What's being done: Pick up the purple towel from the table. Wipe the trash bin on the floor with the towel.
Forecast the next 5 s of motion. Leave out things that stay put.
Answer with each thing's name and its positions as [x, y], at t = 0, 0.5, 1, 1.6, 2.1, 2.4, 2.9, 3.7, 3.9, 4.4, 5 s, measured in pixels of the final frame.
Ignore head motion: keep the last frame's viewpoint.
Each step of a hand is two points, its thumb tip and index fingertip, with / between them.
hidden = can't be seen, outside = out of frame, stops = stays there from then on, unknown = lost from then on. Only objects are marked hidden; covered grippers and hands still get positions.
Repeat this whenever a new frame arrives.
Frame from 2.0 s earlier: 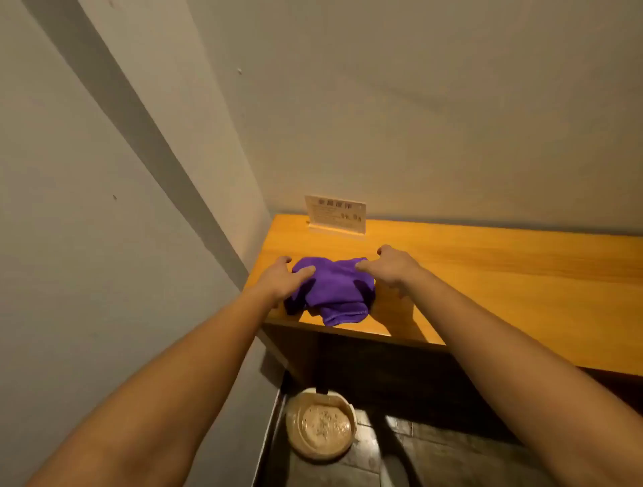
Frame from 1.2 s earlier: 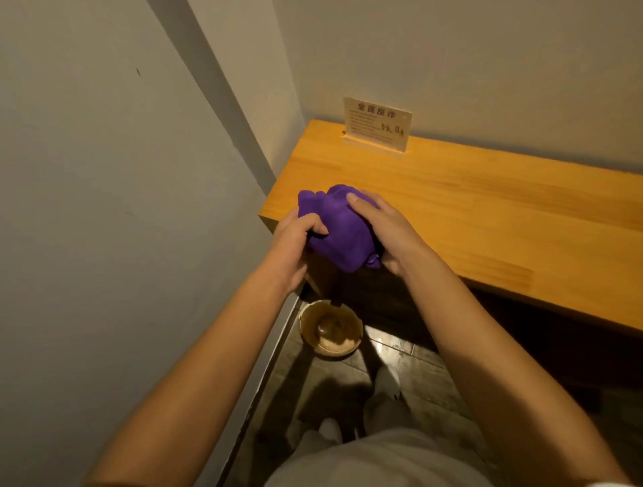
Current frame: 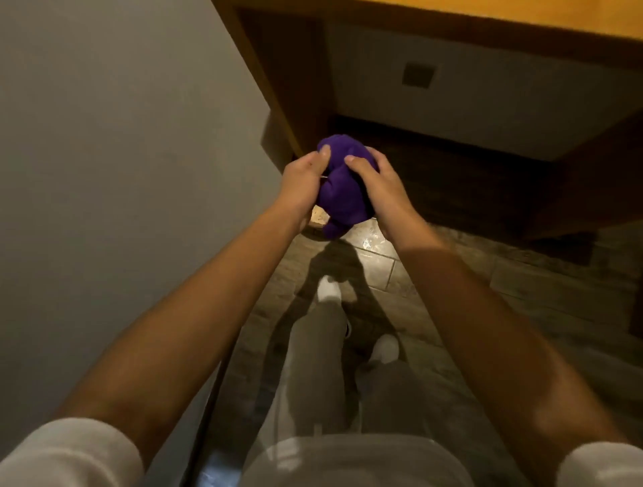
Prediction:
purple towel: [345, 185] [354, 191] [370, 208] [358, 207] [356, 209] [389, 220] [365, 206] [357, 207] [374, 210] [349, 210] [360, 203]
beige plastic trash bin: [318, 218] [318, 218] [317, 202] [348, 229] [350, 222] [351, 226] [352, 220] [349, 218] [347, 219] [347, 217] [337, 202]
left hand: [327, 151]/[339, 155] [336, 177]/[339, 182] [348, 221]/[346, 209] [341, 216]/[341, 206] [344, 216]/[342, 204] [348, 215]/[346, 215] [348, 199]/[352, 206] [343, 193]/[347, 198] [344, 194]/[342, 197] [337, 190]/[348, 198] [354, 201]/[352, 192]
right hand: [345, 154]/[358, 146] [356, 182]/[363, 174] [374, 199]/[378, 194] [357, 197]/[366, 185] [354, 208]/[359, 197] [389, 216]/[396, 210] [365, 206]/[373, 195] [355, 207]/[364, 196] [373, 207]/[382, 199] [345, 212]/[354, 198] [362, 203]/[368, 193]

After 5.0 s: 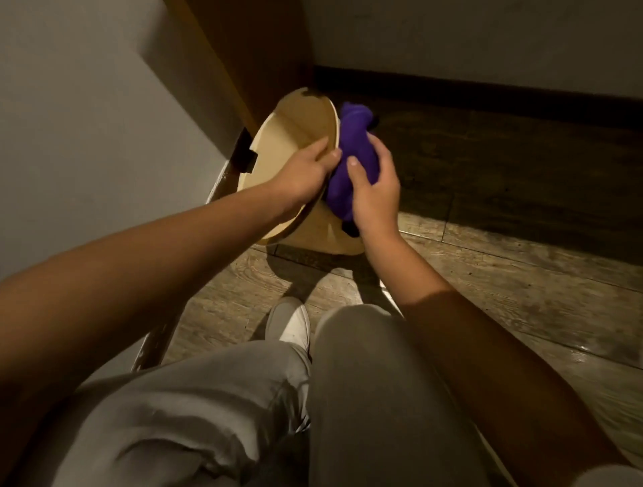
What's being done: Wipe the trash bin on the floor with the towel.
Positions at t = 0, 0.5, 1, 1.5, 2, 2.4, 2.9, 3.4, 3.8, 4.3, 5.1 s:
purple towel: [352, 161] [390, 180] [340, 176] [417, 208] [395, 186] [416, 185] [344, 181] [417, 215] [349, 176] [421, 225] [328, 174]
beige plastic trash bin: [306, 176] [333, 190] [345, 193] [339, 194] [336, 189] [344, 189] [341, 195] [330, 195] [335, 188] [338, 193] [349, 193]
left hand: [338, 158]/[335, 147] [315, 152]/[316, 147] [312, 149]/[321, 154] [305, 149]/[309, 156] [315, 149]/[320, 154] [347, 181]/[338, 163] [327, 174]/[340, 186] [301, 168]/[303, 169] [306, 161]/[304, 153] [287, 159]/[290, 159] [288, 139]/[322, 158]
right hand: [354, 161]/[369, 139] [387, 177]/[409, 164] [330, 180]/[349, 153] [421, 197]/[441, 190] [394, 185]/[413, 171] [422, 168]/[439, 156] [344, 192]/[364, 166] [422, 218]/[438, 207] [352, 174]/[366, 152] [429, 217]/[445, 212] [321, 180]/[334, 149]

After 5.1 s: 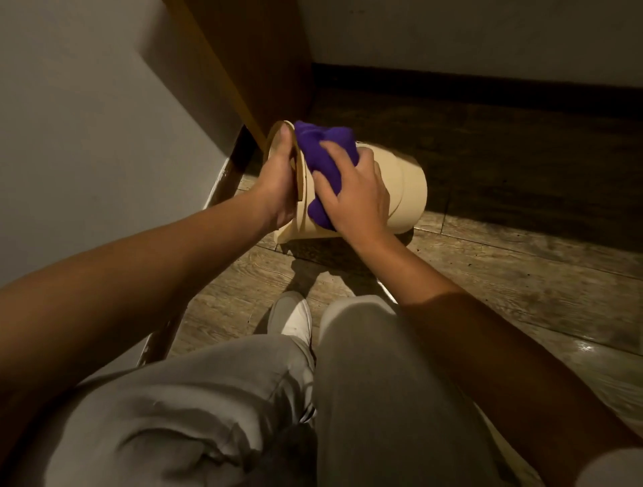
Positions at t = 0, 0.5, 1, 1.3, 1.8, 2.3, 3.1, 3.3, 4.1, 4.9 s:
purple towel: [325, 166] [431, 200] [326, 169] [392, 184] [413, 182] [329, 164] [390, 150] [344, 147] [403, 206] [358, 188]
beige plastic trash bin: [347, 184] [343, 183] [349, 187] [334, 190] [331, 171] [333, 181] [319, 184] [321, 185] [321, 187] [308, 200]
left hand: [285, 132]/[320, 150] [313, 143]/[321, 144] [303, 145]/[323, 152] [278, 150]/[291, 161] [320, 181]/[319, 169] [295, 140]/[309, 147] [295, 125]/[299, 135] [306, 141]/[306, 138] [283, 133]/[288, 145] [284, 150]/[284, 157]
right hand: [319, 171]/[331, 141] [434, 189]/[454, 179] [326, 169]/[338, 138] [389, 190]/[409, 168] [417, 174]/[439, 161] [323, 165]/[340, 138] [394, 143]/[413, 123] [348, 139]/[370, 111] [408, 197]/[423, 182] [353, 196]/[370, 173]

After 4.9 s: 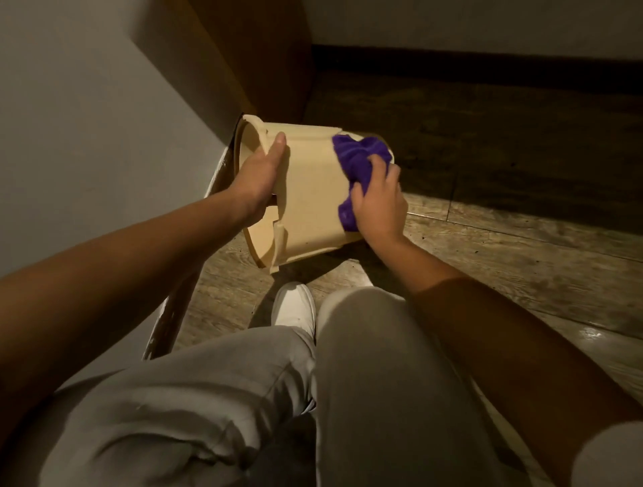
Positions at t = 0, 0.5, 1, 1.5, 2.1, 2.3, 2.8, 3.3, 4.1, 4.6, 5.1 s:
purple towel: [361, 175] [406, 166] [354, 135] [329, 174] [423, 206] [410, 160] [343, 175] [416, 220] [360, 173] [409, 168] [372, 164]
beige plastic trash bin: [309, 189] [316, 173] [308, 183] [311, 174] [328, 181] [329, 179] [335, 183] [327, 171] [324, 166] [316, 168] [316, 165]
left hand: [283, 137]/[284, 144] [301, 162]/[290, 127] [298, 229]/[304, 192] [288, 212]/[293, 168] [291, 216]/[296, 164] [297, 208]/[301, 160] [295, 192]/[302, 161] [307, 170]/[311, 150] [298, 187]/[303, 138] [279, 151]/[276, 122] [278, 132]/[279, 118]
right hand: [355, 184]/[373, 159] [409, 156]/[430, 137] [359, 130]/[376, 99] [328, 187]/[339, 160] [424, 195]/[439, 184] [412, 152]/[430, 129] [340, 183]/[350, 157] [420, 214]/[430, 198] [355, 189]/[366, 160] [410, 161]/[426, 138] [369, 160]/[377, 142]

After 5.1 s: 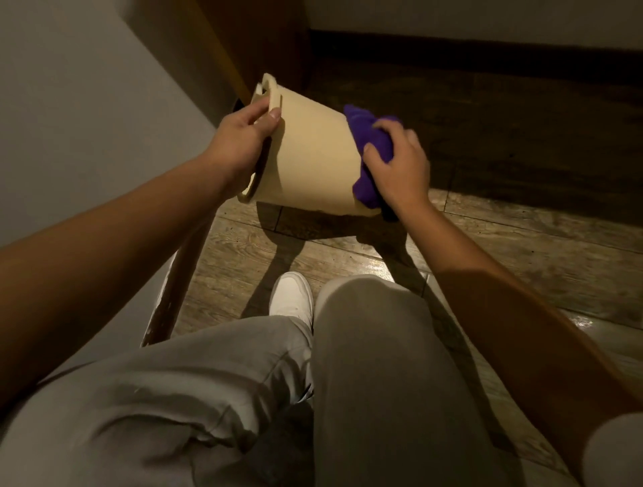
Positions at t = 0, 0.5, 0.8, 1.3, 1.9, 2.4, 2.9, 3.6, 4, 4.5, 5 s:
purple towel: [371, 151] [375, 234] [373, 122] [306, 185] [337, 115] [383, 150] [272, 139] [352, 158] [399, 139] [321, 230] [331, 251]
beige plastic trash bin: [314, 151] [315, 153] [311, 152] [307, 153] [289, 162] [284, 169] [286, 177] [285, 177] [284, 172] [232, 141] [230, 155]
left hand: [276, 116]/[276, 102] [260, 112]/[265, 112] [278, 112]/[285, 104] [253, 103]/[263, 106] [245, 98]/[256, 103] [222, 106]/[234, 113] [221, 106]/[232, 110] [226, 110]/[234, 119] [222, 103]/[236, 113] [264, 101]/[259, 79] [292, 149]/[286, 127]
right hand: [368, 146]/[376, 128] [380, 215]/[389, 205] [365, 125]/[380, 100] [306, 225]/[297, 198] [322, 136]/[334, 100] [371, 170]/[381, 147] [268, 171]/[278, 135] [335, 141]/[340, 115] [395, 135]/[407, 115] [296, 199]/[300, 183] [304, 217]/[308, 193]

